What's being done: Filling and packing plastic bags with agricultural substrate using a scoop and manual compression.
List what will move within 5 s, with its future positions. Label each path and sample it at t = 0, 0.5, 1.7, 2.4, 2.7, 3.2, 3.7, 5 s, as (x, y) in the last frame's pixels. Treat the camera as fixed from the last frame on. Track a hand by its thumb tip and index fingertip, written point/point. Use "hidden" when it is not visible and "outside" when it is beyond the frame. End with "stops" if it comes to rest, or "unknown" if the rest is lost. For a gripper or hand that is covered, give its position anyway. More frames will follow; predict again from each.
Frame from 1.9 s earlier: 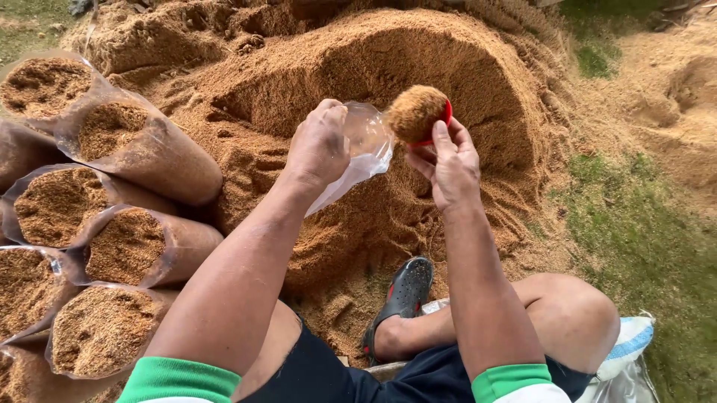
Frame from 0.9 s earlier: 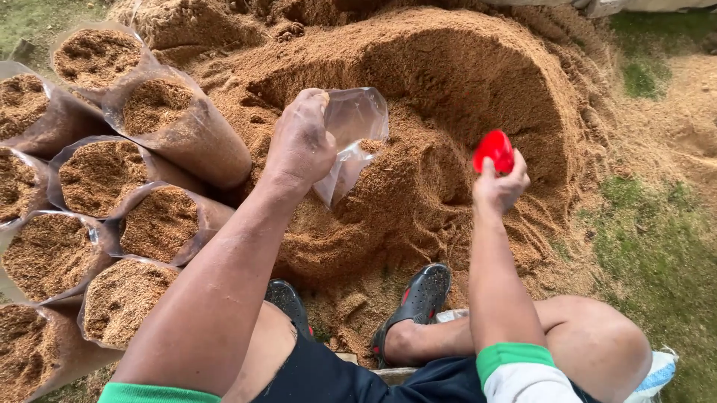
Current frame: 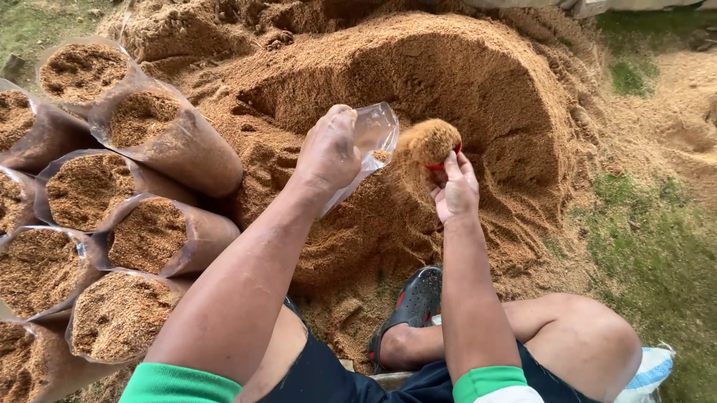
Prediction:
red plastic scoop: (441, 154) (374, 118) (411, 201) (395, 120) (355, 122) (435, 201) hidden (404, 258)
partly filled clear plastic bag: (367, 148) (350, 165) (347, 150) (350, 170) (336, 179) (326, 163) (310, 180) (297, 188)
left hand: (349, 150)/(353, 121) (344, 146)/(350, 121) (322, 154)/(329, 126) (343, 159)/(346, 136) (330, 158)/(334, 136) (305, 153)/(300, 154) (281, 146)/(283, 139) (259, 159)/(253, 164)
right hand: (455, 151)/(454, 152) (361, 142)/(393, 108) (420, 193)/(427, 195) (385, 134)/(414, 114) (351, 156)/(371, 117) (437, 201)/(457, 207) (338, 167)/(328, 168) (348, 167)/(335, 179)

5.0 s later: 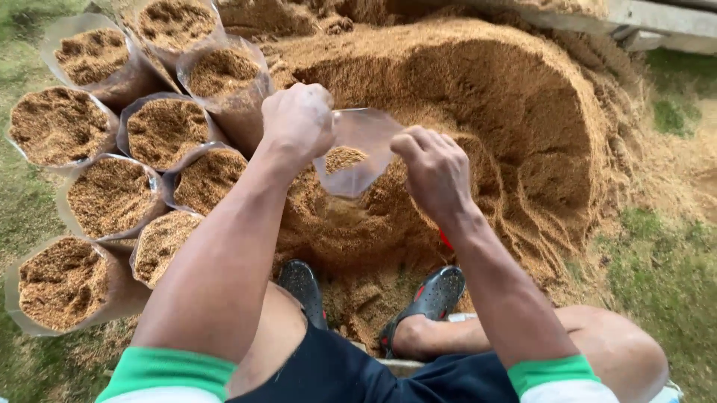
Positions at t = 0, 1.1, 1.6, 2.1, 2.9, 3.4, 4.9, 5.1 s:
red plastic scoop: (446, 238) (446, 238) (461, 222) (492, 191) (485, 148) (443, 103) hidden hidden
partly filled clear plastic bag: (353, 153) (359, 158) (365, 144) (384, 136) (406, 138) (394, 157) (352, 154) (350, 160)
left hand: (321, 122)/(314, 127) (326, 125)/(317, 131) (342, 133)/(337, 122) (345, 126)/(360, 130) (376, 123)/(387, 120) (387, 119)/(393, 108) (324, 124)/(336, 135) (326, 120)/(338, 133)
right hand: (407, 139)/(393, 148) (418, 137)/(413, 144) (453, 218)/(474, 217) (489, 204)/(511, 188) (497, 146)/(491, 146) (425, 119)/(462, 90) (388, 140)/(391, 152) (362, 160)/(342, 124)

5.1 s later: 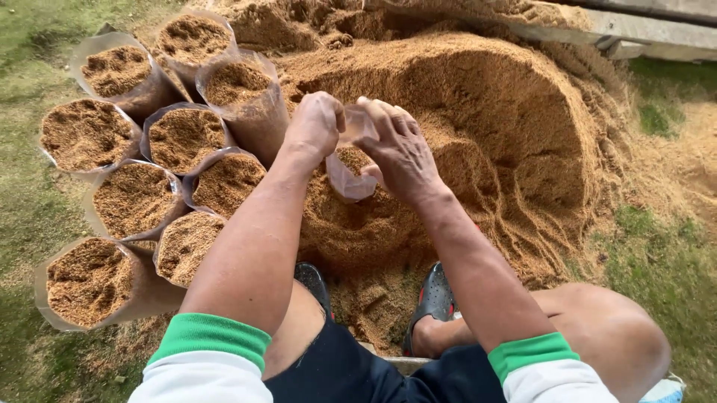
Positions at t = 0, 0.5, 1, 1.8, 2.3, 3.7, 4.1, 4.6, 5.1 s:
partly filled clear plastic bag: (352, 160) (365, 126) (417, 118) (430, 140) (440, 137) (442, 139) (451, 131) (470, 133) (428, 145)
left hand: (329, 125)/(341, 136) (306, 50)/(314, 56) (363, 177)/(362, 176) (360, 178)/(364, 177) (367, 182)/(379, 176) (351, 181)/(364, 187) (379, 185)/(375, 188) (374, 180)/(387, 183) (375, 175)/(381, 179)
right hand: (363, 160)/(345, 126) (397, 74)/(403, 91) (435, 49)/(454, 66) (480, 52)/(480, 63) (484, 24)/(498, 60) (478, 34)/(484, 64) (508, 16)/(502, 48) (496, 27)/(494, 56) (452, 54)/(462, 81)

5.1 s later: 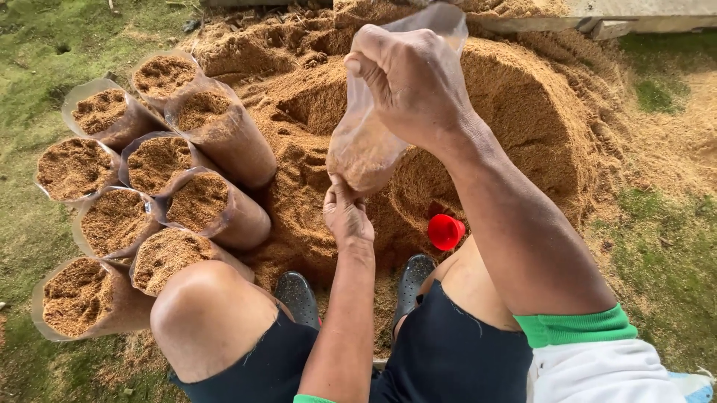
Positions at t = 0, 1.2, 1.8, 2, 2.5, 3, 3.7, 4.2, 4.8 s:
partly filled clear plastic bag: (370, 140) (370, 151) (370, 152) (362, 150) (371, 142) (370, 139) (375, 151) (374, 156) (369, 158)
left hand: (337, 175)/(347, 179) (322, 186)/(338, 183) (320, 184)/(328, 171) (301, 199)/(334, 173) (306, 174)/(335, 159) (317, 197)/(357, 166) (319, 178)/(349, 172) (336, 179)/(348, 179) (313, 195)/(338, 184)
right hand: (351, 54)/(367, 76) (349, 65)/(358, 74) (348, 63)/(361, 80) (359, 56)/(360, 66) (401, 192)/(381, 98) (371, 76)/(380, 80) (362, 82)/(372, 90) (360, 88)/(368, 96) (353, 87)/(361, 96)

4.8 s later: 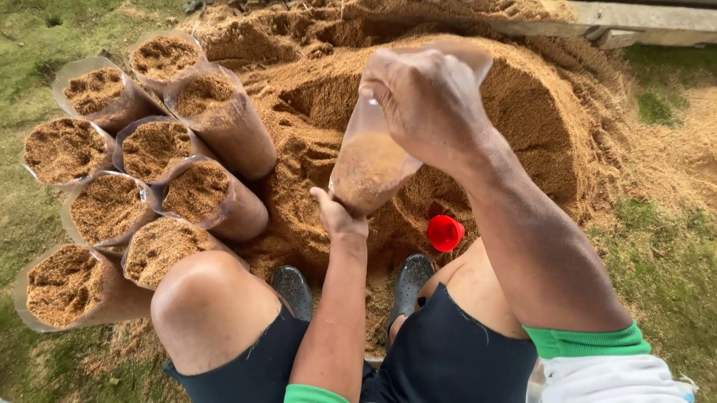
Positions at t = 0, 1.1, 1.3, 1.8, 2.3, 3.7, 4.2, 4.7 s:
partly filled clear plastic bag: (375, 154) (376, 148) (393, 141) (371, 154) (380, 138) (322, 179) (331, 184) (334, 190)
left hand: (315, 189)/(340, 180) (303, 194)/(362, 181) (310, 199)/(367, 176) (334, 185)/(355, 172) (304, 201)/(359, 178) (293, 157)/(293, 158) (319, 163)/(321, 165) (316, 171)/(324, 171)
right hand: (367, 81)/(375, 91) (400, 106)/(408, 121) (398, 69)/(416, 84) (355, 104)/(359, 87) (376, 84)/(399, 92) (346, 171)/(353, 184) (320, 187)/(307, 180) (319, 190)/(297, 188)

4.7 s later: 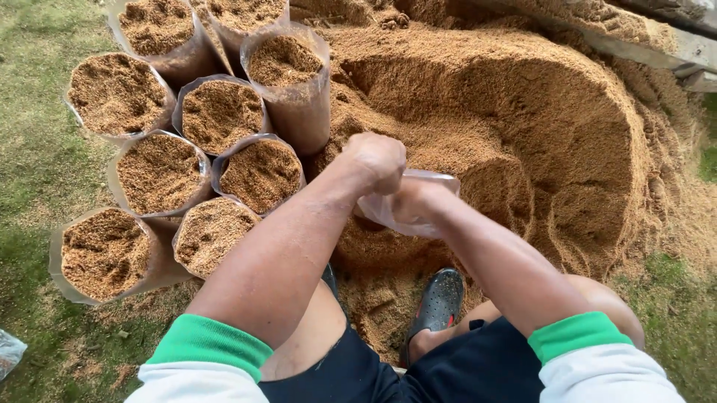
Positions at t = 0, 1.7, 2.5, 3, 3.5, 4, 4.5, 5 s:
partly filled clear plastic bag: (401, 204) (393, 194) (412, 187) (404, 197) (383, 204) (408, 193) (407, 191) (402, 190)
left hand: (385, 177)/(391, 177) (387, 152)/(385, 152) (419, 195)/(416, 197) (441, 194)/(437, 193) (401, 188)/(388, 192) (377, 179)/(377, 178) (364, 151)/(361, 148) (391, 158)/(379, 153)
right hand: (389, 204)/(360, 191) (413, 206)/(416, 204) (460, 197)/(450, 202) (439, 202)/(422, 210) (442, 194)/(418, 206) (466, 177)/(444, 184) (468, 171)/(443, 183) (502, 243)/(518, 228)

